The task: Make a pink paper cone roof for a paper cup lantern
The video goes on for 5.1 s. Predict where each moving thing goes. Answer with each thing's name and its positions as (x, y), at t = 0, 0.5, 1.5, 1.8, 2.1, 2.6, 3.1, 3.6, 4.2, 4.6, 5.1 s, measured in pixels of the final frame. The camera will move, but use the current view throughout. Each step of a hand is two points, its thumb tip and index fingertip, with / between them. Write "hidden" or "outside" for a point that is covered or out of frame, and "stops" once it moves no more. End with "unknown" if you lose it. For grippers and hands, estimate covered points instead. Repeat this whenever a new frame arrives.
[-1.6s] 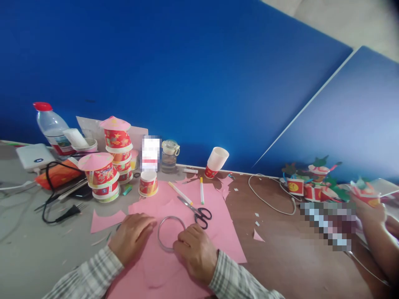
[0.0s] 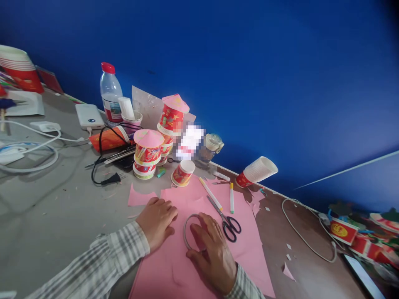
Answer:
right hand: (187, 252)/(192, 227) (186, 250)/(191, 228) (193, 252)/(192, 231) (192, 255)/(193, 236) stops

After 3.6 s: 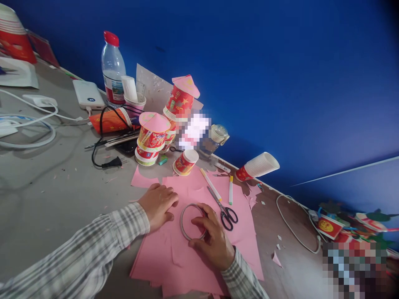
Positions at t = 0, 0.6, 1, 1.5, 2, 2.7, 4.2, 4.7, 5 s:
white marker with pale yellow cap: (211, 185) (211, 185) (211, 185) (211, 185) (211, 185) (211, 185) (208, 178) (221, 178) (270, 225)
right hand: (188, 243)/(192, 223) (188, 242)/(192, 223) (187, 242)/(192, 223) (187, 243)/(192, 223) (187, 242)/(192, 223) (187, 242)/(192, 223) (212, 181)/(212, 177) (219, 182)/(215, 176) (267, 225)/(251, 207)

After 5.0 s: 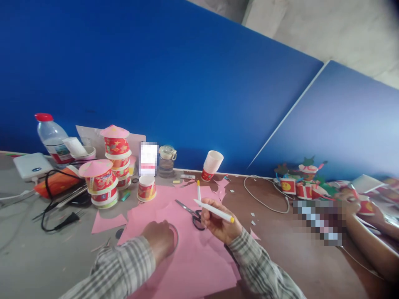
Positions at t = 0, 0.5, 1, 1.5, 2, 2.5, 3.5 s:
white marker with pale yellow cap: (214, 211) (201, 226) (197, 224) (195, 226) (198, 232) (200, 261) outside
left hand: (164, 253)/(170, 242) (162, 255)/(166, 237) (166, 254)/(166, 240) (164, 254)/(166, 241) (162, 255)/(166, 239) (163, 256)/(167, 239) (179, 248)/(180, 235)
right hand: (211, 212)/(200, 203) (195, 221)/(191, 220) (195, 221)/(187, 221) (193, 224)/(188, 225) (194, 230)/(189, 231) (196, 259)/(189, 256) outside/(152, 296)

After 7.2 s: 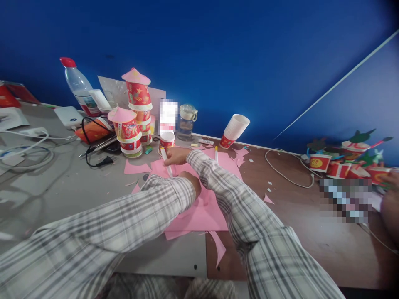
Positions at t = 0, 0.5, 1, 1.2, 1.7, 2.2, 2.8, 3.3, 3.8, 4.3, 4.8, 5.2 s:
thin tape roll ring: hidden hidden (185, 186) (183, 178) (177, 176) (164, 168) (160, 160) (157, 160) stops
white marker with pale yellow cap: (166, 160) (185, 157) (217, 153) (235, 151) (231, 160) (229, 158) (210, 167) (212, 164) (216, 164) (218, 165) (218, 155) (211, 146)
right hand: (161, 157)/(161, 155) (181, 156)/(180, 154) unknown

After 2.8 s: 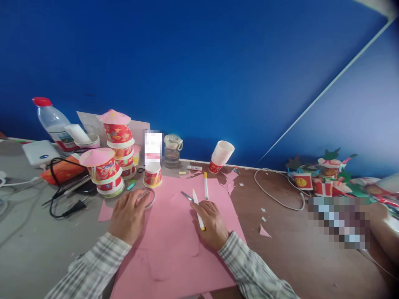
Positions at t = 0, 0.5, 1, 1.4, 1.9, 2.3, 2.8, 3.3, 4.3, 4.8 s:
white marker with pale yellow cap: (198, 210) (200, 204) (205, 202) (208, 201) (206, 191) (199, 178) (195, 178) (185, 177) stops
left hand: (144, 211)/(154, 199) (162, 224)/(160, 222) (159, 235)/(158, 226) (160, 228)/(159, 221) (162, 227)/(158, 224) stops
right hand: (195, 216)/(187, 203) (195, 216)/(194, 196) (203, 211)/(196, 194) (205, 209)/(200, 195) (207, 195)/(205, 184) (201, 181)/(196, 176) (198, 181)/(193, 177) (190, 183)/(188, 177) (192, 184)/(188, 180) (187, 237)/(182, 219)

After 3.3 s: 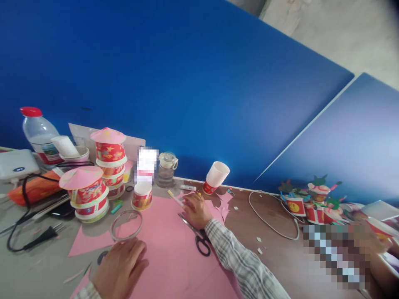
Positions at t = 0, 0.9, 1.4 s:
right hand: (184, 206)/(182, 199) (185, 208)/(181, 202) (176, 278)/(172, 253)

